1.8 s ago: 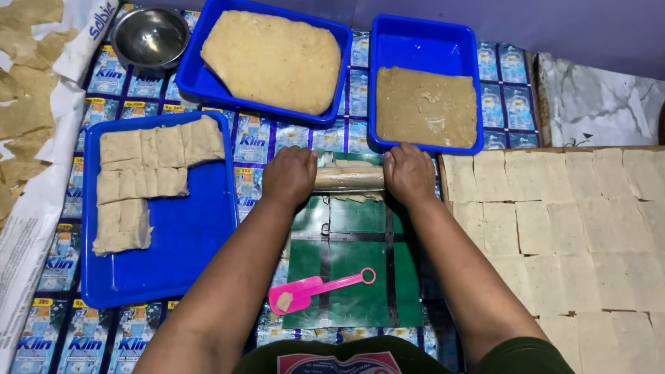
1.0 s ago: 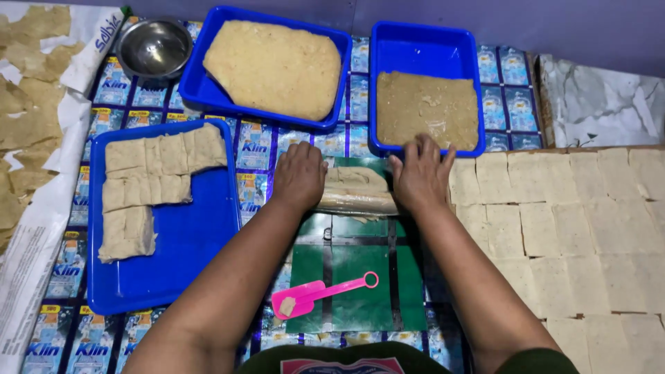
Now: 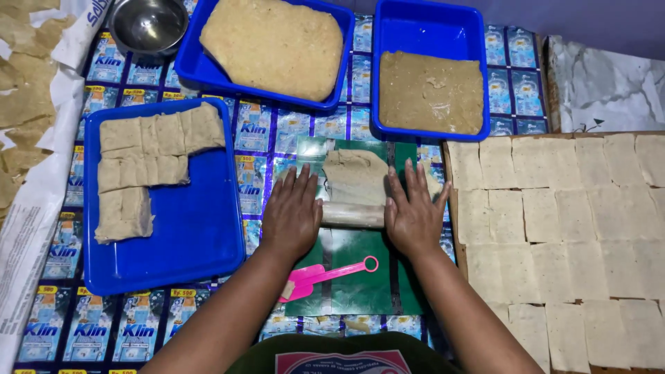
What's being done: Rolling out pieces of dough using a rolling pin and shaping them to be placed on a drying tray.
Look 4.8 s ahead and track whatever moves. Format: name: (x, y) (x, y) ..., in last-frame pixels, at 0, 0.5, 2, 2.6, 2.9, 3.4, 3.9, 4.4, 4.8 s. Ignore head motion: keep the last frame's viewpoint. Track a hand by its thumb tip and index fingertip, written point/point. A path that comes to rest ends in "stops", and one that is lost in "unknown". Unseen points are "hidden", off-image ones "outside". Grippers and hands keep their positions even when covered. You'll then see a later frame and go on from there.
plastic-wrapped rolling pin: (352, 215) (357, 183) (347, 178) (347, 194) (350, 226) (366, 267) (397, 259) (422, 251) (307, 179)
left hand: (320, 201)/(316, 176) (320, 136)/(312, 113) (321, 154)/(313, 129) (320, 193)/(314, 166) (317, 245)/(316, 218) (325, 244)/(352, 231) (404, 213)/(414, 185) (428, 197)/(428, 177) (304, 236)/(282, 201)
right hand: (389, 198)/(389, 170) (395, 130)/(405, 105) (374, 153)/(383, 127) (374, 191)/(388, 161) (381, 250)/(396, 220) (405, 316)/(408, 283) (417, 315)/(431, 283) (443, 298)/(460, 276) (375, 268)/(381, 250)

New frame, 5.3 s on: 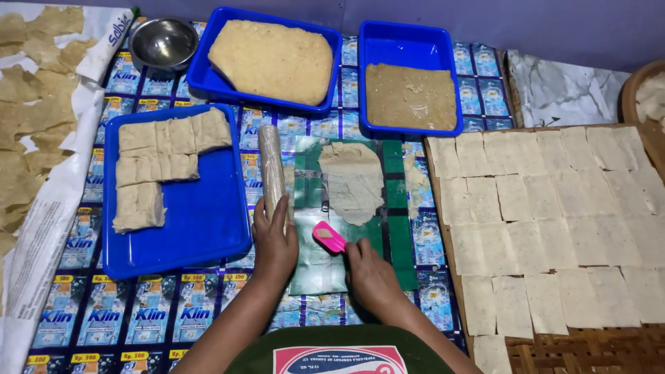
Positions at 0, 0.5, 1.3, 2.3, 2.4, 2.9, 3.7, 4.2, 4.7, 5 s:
pink plastic spatula: (344, 248) (388, 235) (387, 196) (420, 195) (415, 195) (373, 195) (429, 184) (425, 168) (398, 163) (377, 159)
left hand: (289, 224)/(288, 197) (300, 238)/(298, 207) (302, 234)/(301, 203) stops
right hand: (353, 270)/(347, 250) (381, 240)/(389, 246) (380, 193)/(386, 198) (407, 200)/(409, 198) (402, 200)/(404, 197) (358, 198)/(361, 198) (417, 191)/(416, 183) (412, 174)/(410, 170) (383, 166)/(386, 168) (361, 163)/(362, 165)

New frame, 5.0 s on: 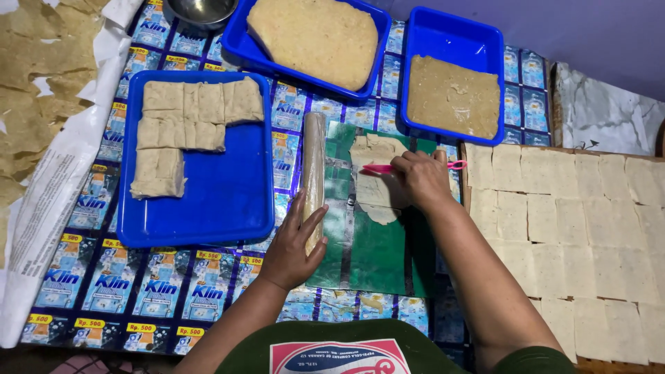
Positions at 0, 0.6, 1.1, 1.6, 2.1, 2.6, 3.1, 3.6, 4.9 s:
pink plastic spatula: (409, 167) (462, 185) (442, 176) (400, 168) (376, 227) (358, 232) (358, 212) (376, 206) (448, 236)
right hand: (396, 172)/(397, 174) (452, 190)/(451, 186) (431, 181)/(434, 181) (383, 175)/(387, 171) (369, 224)/(377, 222) (354, 221)/(362, 220) (356, 200)/(365, 199) (383, 225)/(378, 191) (439, 229)/(441, 241)

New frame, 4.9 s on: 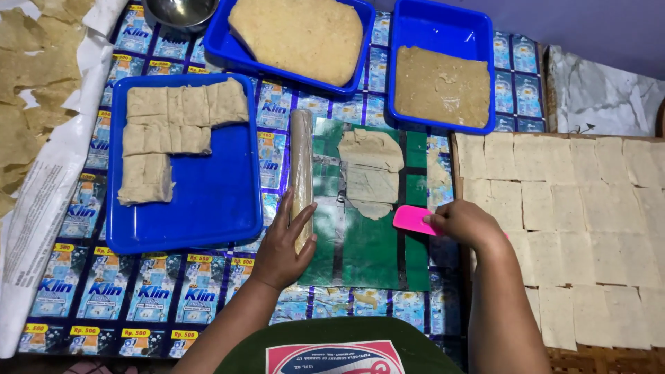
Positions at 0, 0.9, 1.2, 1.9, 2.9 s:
pink plastic spatula: (441, 225) (421, 138) (433, 180) (401, 217) (396, 213)
thin rectangular dough sheet: (372, 185) (372, 185) (372, 185) (372, 185) (338, 176)
left hand: (312, 236)/(317, 205) (312, 238)/(317, 208) (308, 238)/(315, 206) (314, 228)/(321, 221) (317, 142)/(343, 159)
right hand: (431, 218)/(435, 231) (423, 150)/(417, 124) (433, 180)/(434, 173) (384, 212)/(389, 217) (393, 222)/(408, 216)

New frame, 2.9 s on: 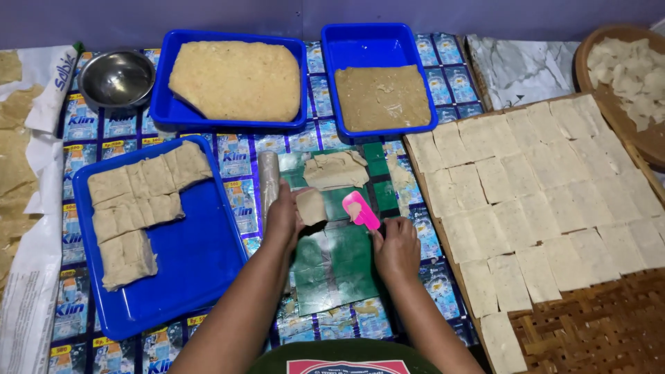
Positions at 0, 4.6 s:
pink plastic spatula: (373, 225) (371, 241)
thin rectangular dough sheet: (310, 207) (485, 238)
woven bamboo drying tray: (577, 289) (554, 220)
left hand: (281, 181)/(310, 189) (430, 163)/(433, 170)
right hand: (373, 235)/(385, 225) outside

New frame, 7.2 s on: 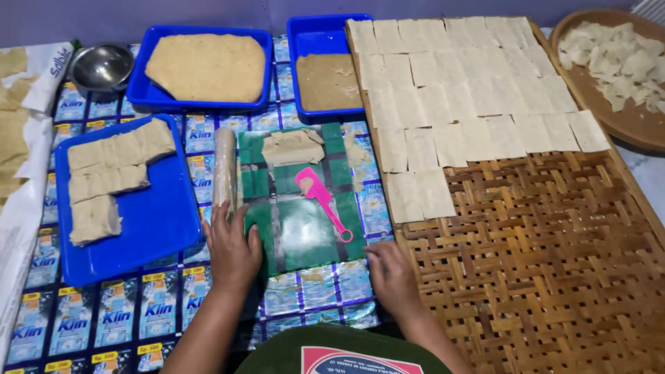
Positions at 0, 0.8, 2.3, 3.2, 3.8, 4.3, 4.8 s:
plastic-wrapped rolling pin: (224, 185) (199, 163) (191, 166) (273, 146) (276, 145) (269, 154) (263, 182)
pink plastic spatula: (324, 204) (343, 175) (424, 211) (411, 201) stops
flattened piece of dough: (293, 146) (293, 146) (293, 146) (291, 169) (292, 167) (286, 166) (282, 178)
left hand: (254, 230)/(248, 208) (230, 191)/(227, 164) (200, 208)/(181, 182) (261, 131)/(253, 137) (252, 139)/(248, 139) (241, 141)/(238, 123) (247, 185)/(240, 163)
right hand: (374, 255)/(367, 248) (347, 185)/(345, 178) (409, 219)/(417, 204) (305, 128)/(315, 139) (305, 133)/(316, 136) (297, 136)/(296, 109) (298, 184)/(308, 156)

